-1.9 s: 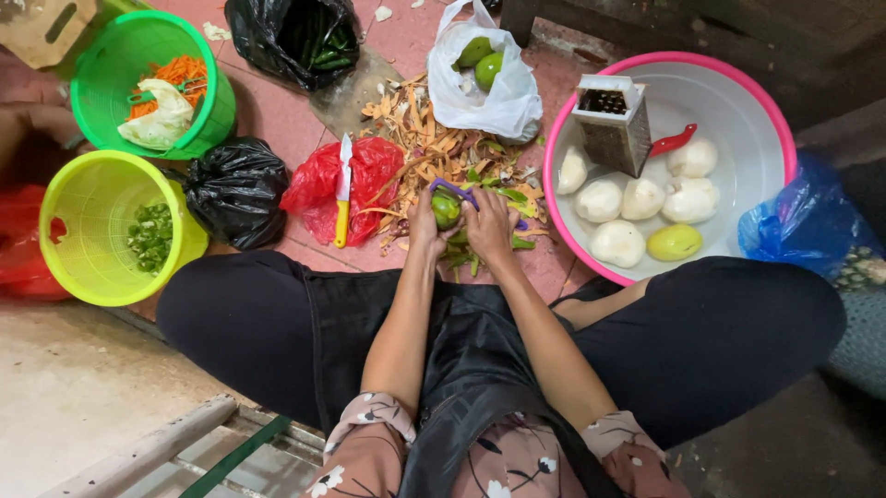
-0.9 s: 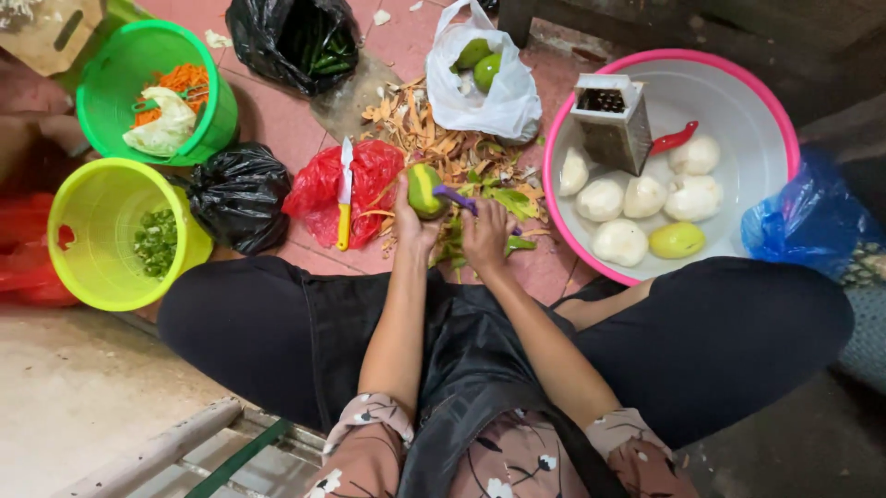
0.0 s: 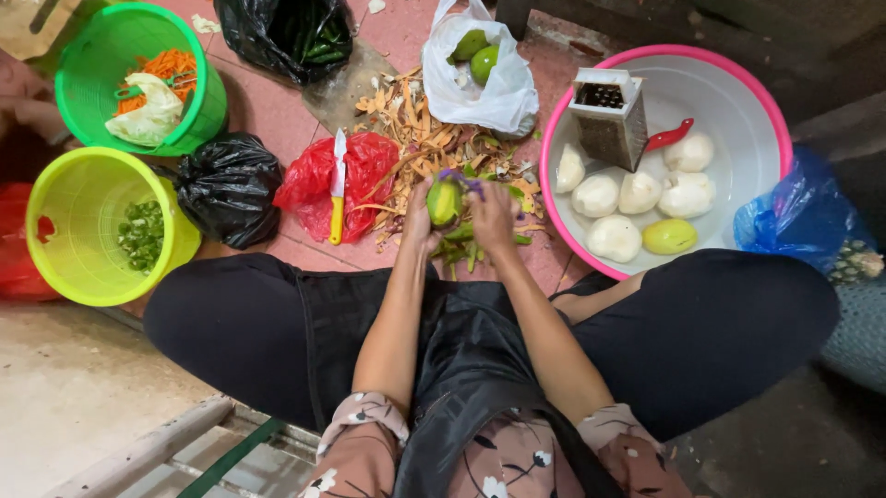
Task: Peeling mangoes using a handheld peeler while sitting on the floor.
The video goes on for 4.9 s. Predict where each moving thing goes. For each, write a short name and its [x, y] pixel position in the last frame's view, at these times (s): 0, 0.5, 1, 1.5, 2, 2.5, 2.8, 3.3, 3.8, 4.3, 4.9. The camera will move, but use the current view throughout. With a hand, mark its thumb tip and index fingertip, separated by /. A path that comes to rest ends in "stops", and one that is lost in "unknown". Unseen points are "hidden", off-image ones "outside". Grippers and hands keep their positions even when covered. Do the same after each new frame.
green mango with yellow flesh: [443, 202] [426, 189] [450, 207] [440, 199] [436, 197] [446, 198] [435, 196] [437, 200] [428, 189] [427, 191] [429, 183]
purple handheld peeler: [475, 187] [457, 205] [493, 187] [469, 183] [478, 179] [483, 177] [499, 183] [502, 170] [464, 182] [476, 184] [487, 162]
left hand: [429, 173]/[438, 184] [400, 170]/[423, 177] [440, 180]/[449, 186] [422, 170]/[432, 174] [420, 170]/[426, 175] [430, 175]/[435, 178] [416, 173]/[428, 178] [426, 181]/[445, 180] [393, 167]/[422, 168] [397, 168]/[415, 173] [392, 159]/[419, 158]
right hand: [470, 191]/[472, 185] [444, 208]/[450, 197] [489, 188]/[496, 180] [463, 186]/[469, 175] [470, 183]/[475, 175] [478, 177]/[477, 175] [499, 191]/[501, 183] [496, 180]/[496, 181] [463, 189]/[458, 175] [470, 188]/[474, 174] [488, 176]/[481, 185]

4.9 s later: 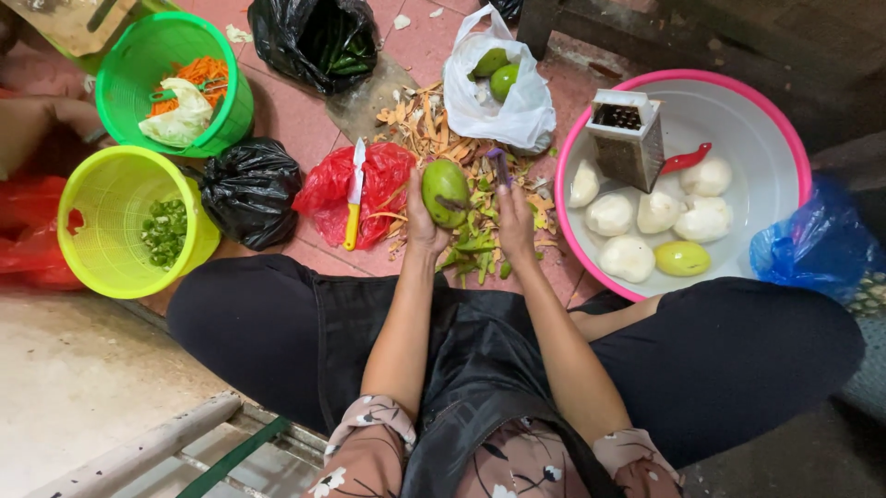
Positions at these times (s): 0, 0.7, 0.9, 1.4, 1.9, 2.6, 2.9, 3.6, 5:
green mango with yellow flesh: [444, 192] [451, 193] [439, 201] [448, 205] [440, 192] [441, 206] [440, 197] [446, 212] [472, 233]
purple handheld peeler: [503, 174] [498, 184] [473, 202] [478, 199] [475, 206] [472, 199] [491, 189] [498, 193] [467, 160]
left hand: [410, 167]/[436, 167] [425, 175]/[442, 184] [417, 181]/[430, 191] [428, 181]/[427, 191] [417, 169]/[421, 178] [431, 185]/[422, 192] [420, 182]/[423, 185] [433, 184]/[435, 193] [462, 209]/[473, 216]
right hand: [503, 188]/[495, 197] [487, 191]/[501, 175] [466, 205]/[471, 194] [472, 203]/[480, 193] [469, 208]/[478, 199] [467, 203]/[476, 197] [488, 194]/[494, 192] [492, 201]/[499, 193] [556, 155]/[559, 145]

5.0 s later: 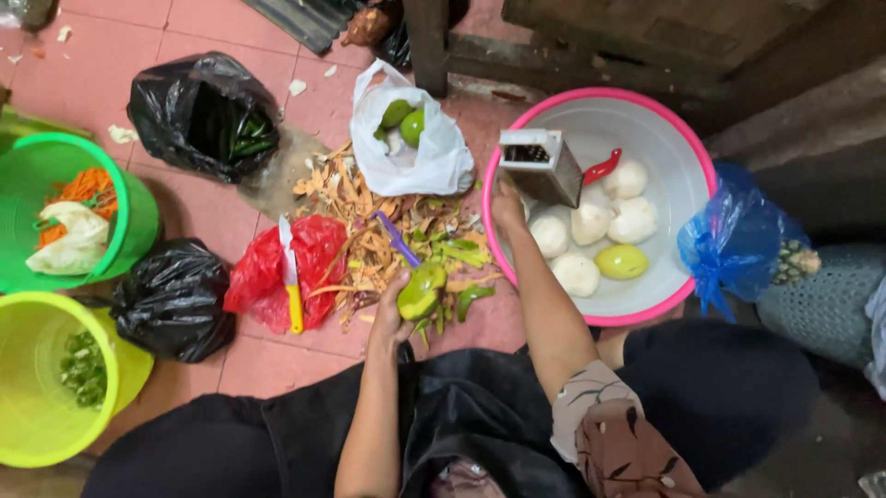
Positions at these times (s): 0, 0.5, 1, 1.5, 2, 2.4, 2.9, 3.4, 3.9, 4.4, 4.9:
green mango with yellow flesh: [421, 290] [426, 281] [423, 283] [379, 264] [394, 272] [389, 275] [395, 280] [388, 275] [387, 274] [390, 276] [395, 280]
purple handheld peeler: [399, 241] [399, 241] [399, 241] [445, 229] [418, 301] [425, 281] [428, 273] [427, 273] [446, 258] [418, 296] [429, 270]
left hand: [406, 270]/[420, 272] [410, 262]/[421, 264] [404, 268]/[417, 258] [334, 260]/[383, 251] [362, 255]/[389, 255] [358, 258]/[380, 259] [370, 260]/[377, 266] [360, 257]/[374, 262] [347, 259]/[384, 250] [361, 253]/[381, 259] [370, 257]/[392, 263]
right hand: [493, 191]/[495, 178] [508, 192]/[515, 188] [448, 231]/[468, 211] [446, 240]/[449, 226] [410, 301]/[412, 282] [419, 284]/[426, 269] [425, 276]/[430, 266] [420, 273]/[426, 267] [445, 264]/[450, 257] [410, 299]/[414, 280] [423, 271]/[429, 265]

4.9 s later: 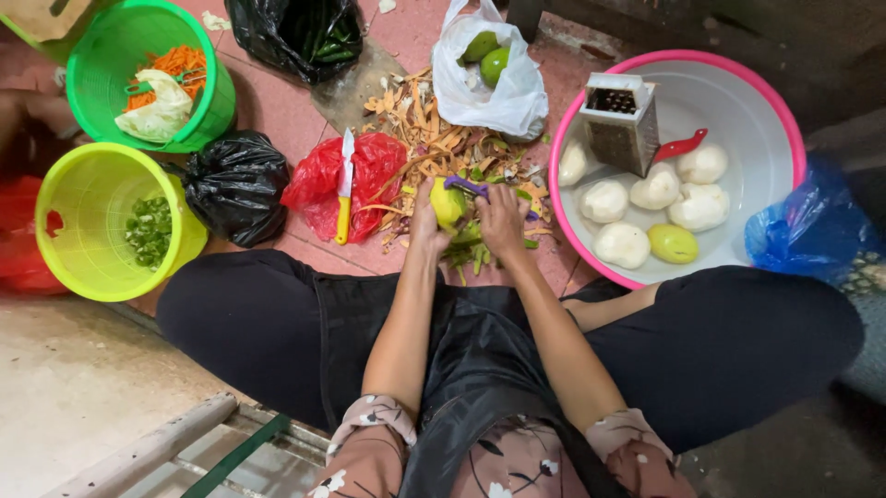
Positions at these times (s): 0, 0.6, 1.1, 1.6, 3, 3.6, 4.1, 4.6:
green mango with yellow flesh: [446, 202] [448, 203] [439, 197] [443, 203] [423, 181] [437, 190] [467, 183] hidden
purple handheld peeler: [483, 192] [486, 184] [505, 182] [494, 178] [490, 180] [470, 203] [498, 172] [521, 226]
left hand: [427, 174]/[446, 186] [434, 175]/[454, 178] [413, 171]/[443, 181] [425, 175]/[443, 182] [384, 165]/[425, 162] [412, 166]/[428, 173] [391, 183]/[399, 180] [391, 191]/[403, 187]
right hand: [476, 194]/[481, 192] [487, 190]/[490, 183] [507, 194]/[505, 182] [483, 175]/[492, 168] [486, 184]/[490, 179] [461, 208]/[465, 194] [496, 176]/[497, 168] [522, 236]/[538, 210]

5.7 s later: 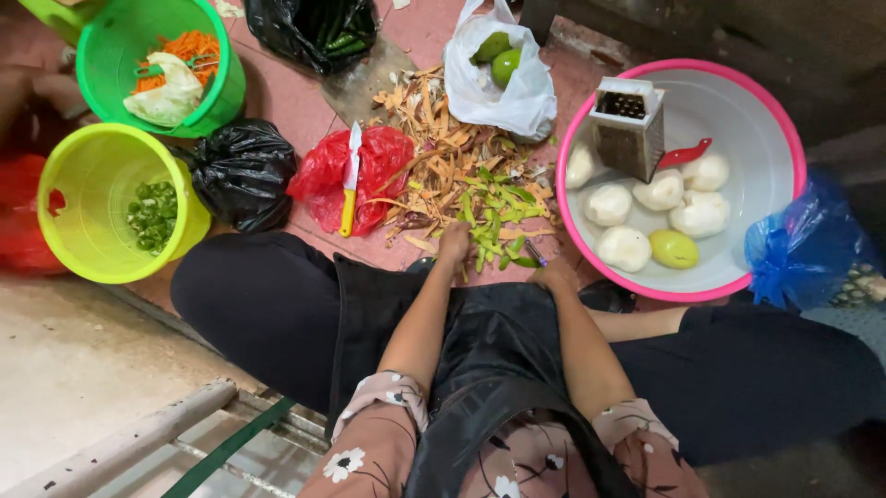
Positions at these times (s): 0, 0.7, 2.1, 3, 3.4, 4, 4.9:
green mango with yellow flesh: hidden [480, 198] [470, 195] [461, 195] [468, 199] [445, 196] [447, 192]
purple handheld peeler: [537, 257] [548, 163] [509, 184] [491, 189] [495, 176] [500, 191] [500, 169]
left hand: [472, 227]/[472, 229] [456, 160]/[496, 176] [449, 165]/[458, 176] [442, 162]/[461, 173] [451, 171]/[464, 180] [428, 168]/[452, 179] [426, 163]/[453, 170]
right hand: [532, 279]/[555, 268] [518, 168]/[551, 153] [506, 188]/[506, 181] [485, 191]/[487, 182] [492, 180]/[494, 176] [500, 199]/[500, 193] [495, 170]/[500, 166]

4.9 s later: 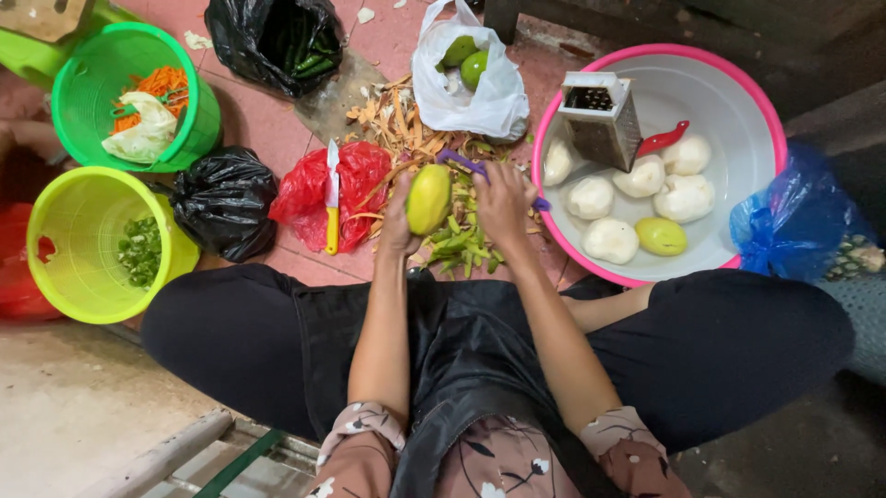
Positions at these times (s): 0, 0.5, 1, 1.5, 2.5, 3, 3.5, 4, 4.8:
green mango with yellow flesh: [428, 199] [426, 183] [442, 194] [437, 199] [418, 185] [418, 184] [423, 184] [424, 185] [430, 180]
purple handheld peeler: [480, 170] [458, 192] [467, 181] [496, 174] [516, 166] [454, 210] [469, 185] [457, 184] [496, 173]
left hand: [404, 172]/[432, 177] [390, 162]/[423, 162] [418, 171]/[430, 175] [411, 177]/[438, 176] [371, 167]/[423, 164] [387, 163]/[417, 167] [398, 165]/[404, 174] [401, 166]/[407, 170] [408, 163]/[420, 163]
right hand: [475, 172]/[480, 167] [454, 193]/[455, 186] [459, 186]/[465, 173] [492, 178]/[495, 168] [510, 173]/[519, 164] [443, 213]/[449, 198] [465, 188]/[468, 178] [453, 190]/[456, 175] [489, 179]/[493, 172]

